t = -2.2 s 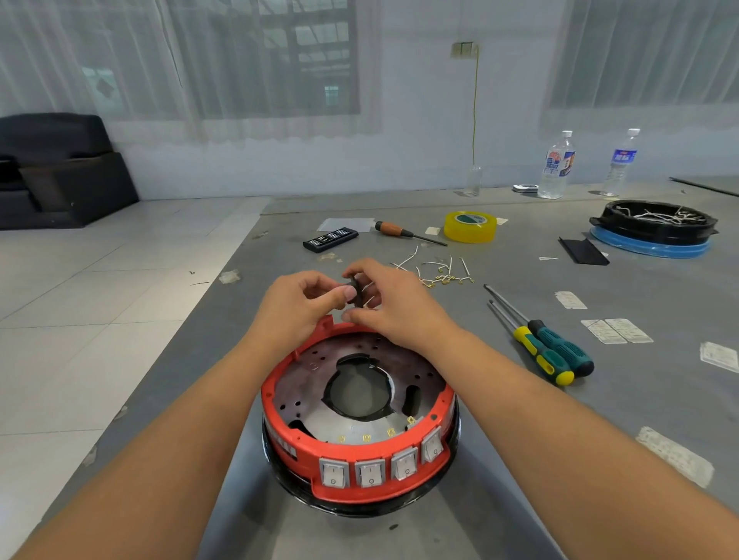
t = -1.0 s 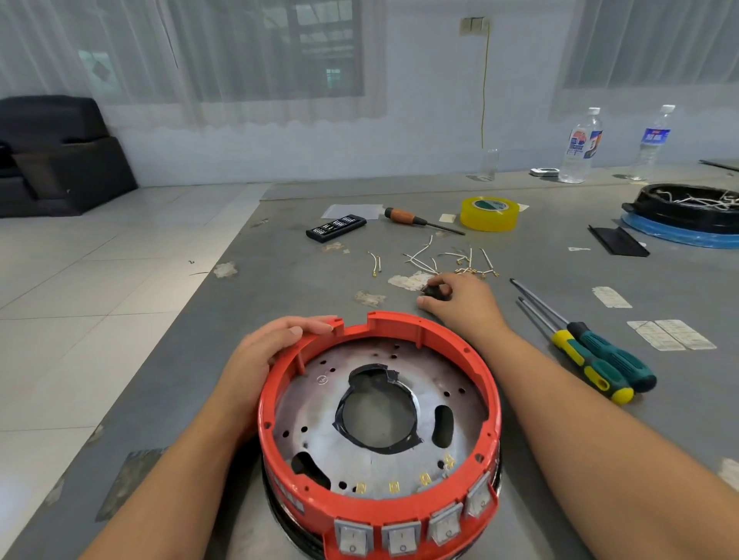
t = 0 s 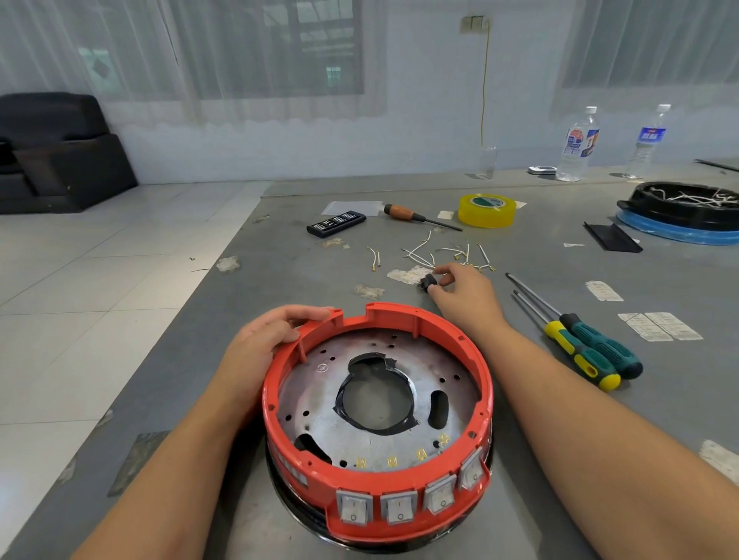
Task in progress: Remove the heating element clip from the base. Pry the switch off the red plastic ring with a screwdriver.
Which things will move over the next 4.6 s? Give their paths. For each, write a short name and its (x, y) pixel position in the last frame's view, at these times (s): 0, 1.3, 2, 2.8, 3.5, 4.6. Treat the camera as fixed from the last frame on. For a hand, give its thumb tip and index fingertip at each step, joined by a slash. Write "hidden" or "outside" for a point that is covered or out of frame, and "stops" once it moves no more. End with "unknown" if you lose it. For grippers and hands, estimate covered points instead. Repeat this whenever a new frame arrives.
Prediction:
red plastic ring on round black base: (378, 418) (358, 357) (354, 346) (355, 357) (349, 345) (298, 325)
teal-handled flathead screwdriver: (573, 323) (573, 323) (573, 327) (445, 348) (455, 361) (466, 351)
grey rocker switch: (354, 508) (342, 406) (341, 391) (342, 401) (334, 385) (326, 353)
grey rocker switch: (398, 508) (374, 398) (371, 385) (376, 395) (365, 380) (347, 342)
left hand: (294, 339)/(327, 319) (364, 402)/(370, 371) (362, 386)/(360, 355) (300, 353)/(295, 316) (335, 389)/(335, 357) (312, 345)/(315, 320)
right hand: (432, 286)/(435, 273) (460, 323)/(450, 303) (565, 315)/(588, 315) (442, 355)/(437, 343) (438, 364)/(443, 357) (450, 347)/(456, 345)

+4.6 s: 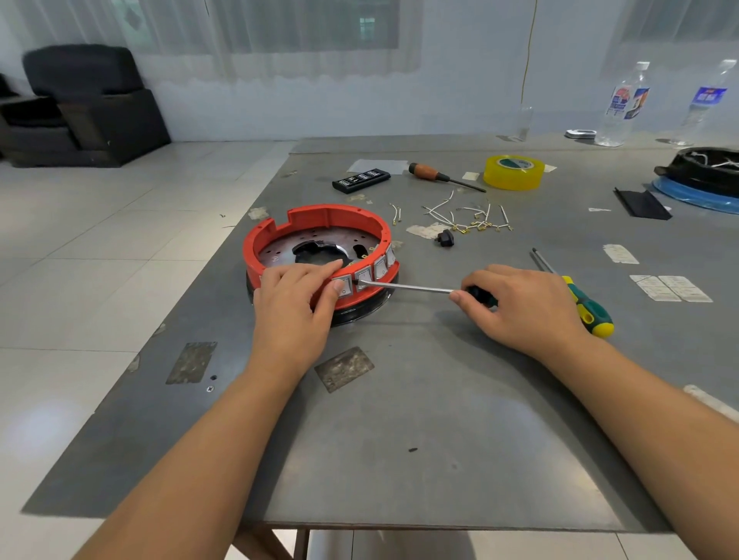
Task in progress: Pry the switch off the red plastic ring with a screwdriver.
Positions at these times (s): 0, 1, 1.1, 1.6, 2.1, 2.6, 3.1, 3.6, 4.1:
teal-handled flathead screwdriver: (471, 293) (451, 261) (446, 254) (447, 249) (468, 283) (465, 287) (453, 277) (442, 264) (446, 266)
right hand: (456, 288)/(464, 290) (441, 234)/(461, 263) (437, 223)/(454, 253) (436, 219)/(450, 245) (463, 248)/(483, 283) (459, 253)/(480, 290) (442, 246)/(462, 281) (433, 233)/(448, 265) (437, 236)/(452, 266)

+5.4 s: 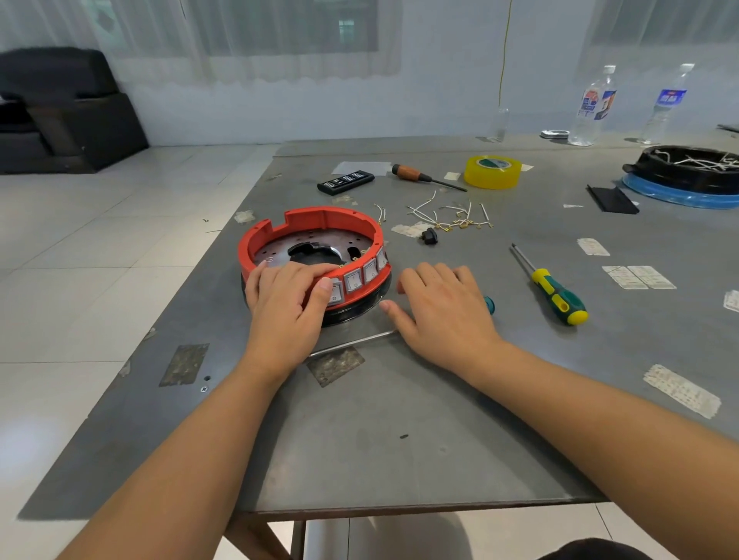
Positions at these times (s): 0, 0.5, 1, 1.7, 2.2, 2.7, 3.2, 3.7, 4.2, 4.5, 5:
red plastic ring on round black base: (314, 262) (312, 260) (312, 260) (313, 261) (312, 258) (313, 258) (307, 259) (306, 261) (296, 264) (293, 263) (287, 262)
teal-handled flathead screwdriver: (418, 324) (423, 325) (423, 325) (423, 325) (423, 325) (423, 325) (428, 328) (427, 316) (432, 292) (433, 288) (439, 277)
grey rocker switch: (335, 290) (337, 291) (340, 287) (411, 229) (398, 231) stops
grey rocker switch: (353, 281) hidden hidden (330, 286) (330, 286) (330, 286) (315, 285) (311, 289) (312, 288) (313, 286) (312, 282)
left hand: (321, 276)/(335, 268) (324, 278)/(337, 272) (302, 284)/(335, 265) (328, 282)/(334, 272) (325, 284)/(330, 273) (325, 285)/(331, 268) (302, 293)/(324, 262) (320, 278)/(328, 264) (301, 278)/(310, 266) (300, 277)/(306, 263) (303, 274)/(303, 256)
right hand: (386, 298)/(406, 294) (328, 299)/(334, 272) (342, 297)/(346, 269) (403, 237)/(410, 220) (400, 227)/(402, 219) (396, 237)/(401, 222) (399, 322)/(419, 313) (400, 331)/(422, 312) (415, 289)/(434, 293) (413, 286)/(437, 290) (413, 277)/(446, 278)

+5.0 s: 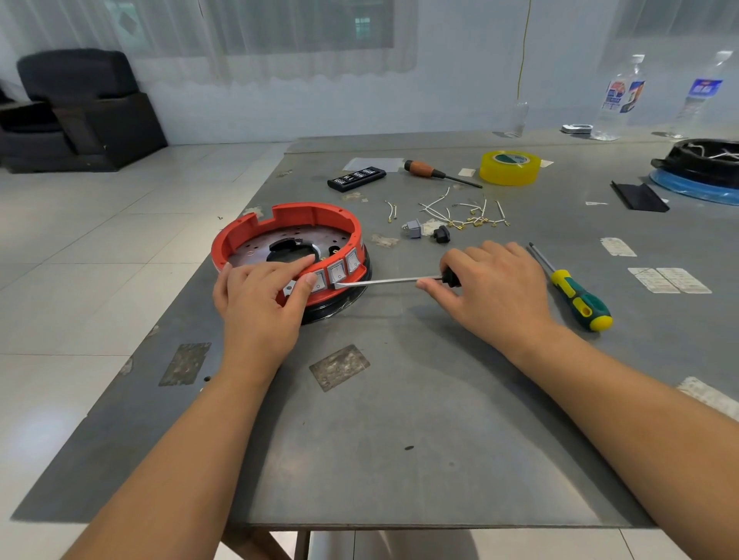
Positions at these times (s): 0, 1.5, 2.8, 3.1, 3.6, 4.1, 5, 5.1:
teal-handled flathead screwdriver: (449, 277) (422, 262) (444, 264) (440, 267) (430, 256) (437, 259) (408, 247) (408, 247)
right hand: (422, 276)/(458, 279) (403, 267)/(419, 269) (424, 264)/(449, 268) (423, 267)/(448, 272) (413, 259)/(433, 269) (421, 261)/(444, 271) (391, 233)/(416, 251) (391, 234)/(414, 249)

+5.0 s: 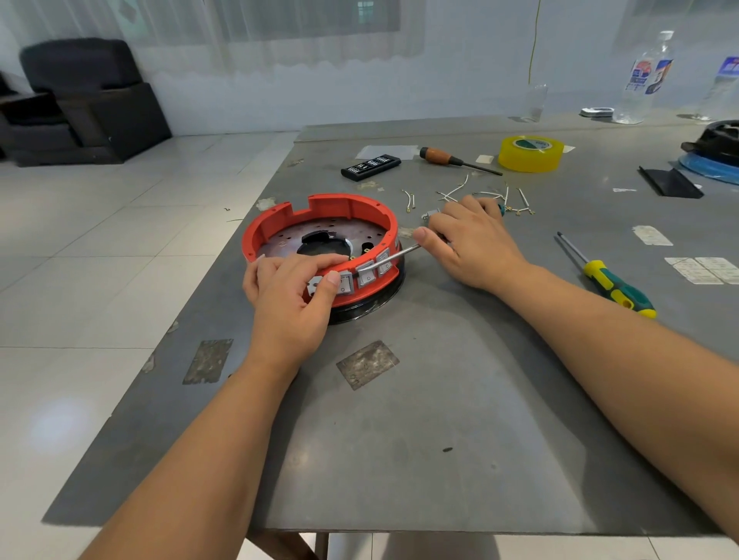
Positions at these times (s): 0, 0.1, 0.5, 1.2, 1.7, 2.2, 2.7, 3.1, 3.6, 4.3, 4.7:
teal-handled flathead screwdriver: (434, 238) (434, 238) (455, 245) (465, 263) (455, 267) (446, 255) (449, 265) (473, 281) (445, 310) stops
right hand: (418, 223)/(441, 242) (417, 224)/(439, 240) (430, 237)/(462, 249) (434, 256)/(472, 268) (419, 259)/(456, 272) (411, 250)/(444, 259) (418, 256)/(451, 274) (445, 268)/(477, 290) (411, 300)/(445, 310) (348, 287)/(351, 266) (350, 290)/(353, 267)

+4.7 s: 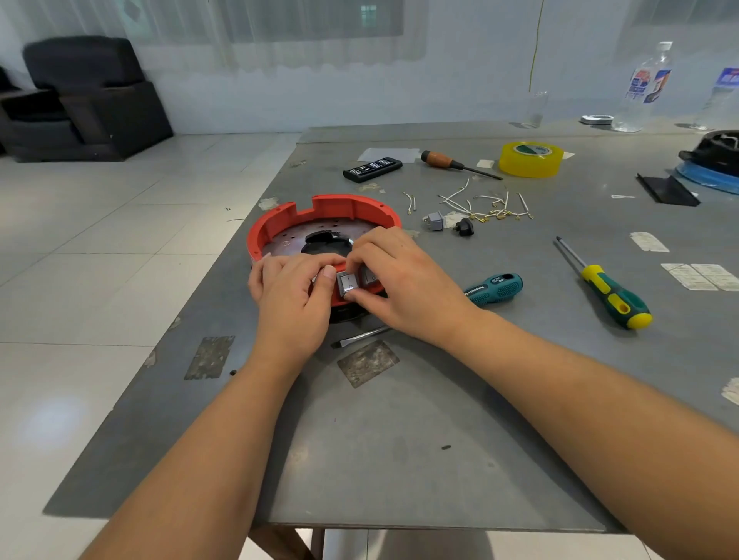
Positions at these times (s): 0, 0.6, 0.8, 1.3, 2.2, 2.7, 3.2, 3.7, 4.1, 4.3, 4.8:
teal-handled flathead screwdriver: (443, 308) (443, 308) (443, 308) (443, 308) (443, 308) (443, 308) (443, 308) (456, 304) (453, 298) (448, 299) (470, 266)
grey rocker switch: (348, 283) (348, 283) (349, 285) (351, 287) (412, 233) (405, 225) (406, 220) (415, 221) stops
left hand: (325, 263)/(345, 256) (325, 262)/(347, 255) (324, 261)/(343, 251) (326, 263)/(346, 253) (325, 260)/(346, 252) (325, 263)/(346, 255) (344, 264)/(348, 245) (350, 264)/(351, 252) (365, 244)/(366, 243) (350, 248)/(356, 246) (333, 255)/(348, 244)
right hand: (352, 290)/(356, 267) (348, 294)/(354, 267) (348, 301)/(358, 280) (354, 290)/(343, 264) (412, 234)/(422, 227) (403, 222)/(410, 216) (405, 222)/(405, 215) (420, 316)/(448, 300) (422, 306)/(444, 296) (421, 305)/(442, 297) (439, 267)/(474, 275)

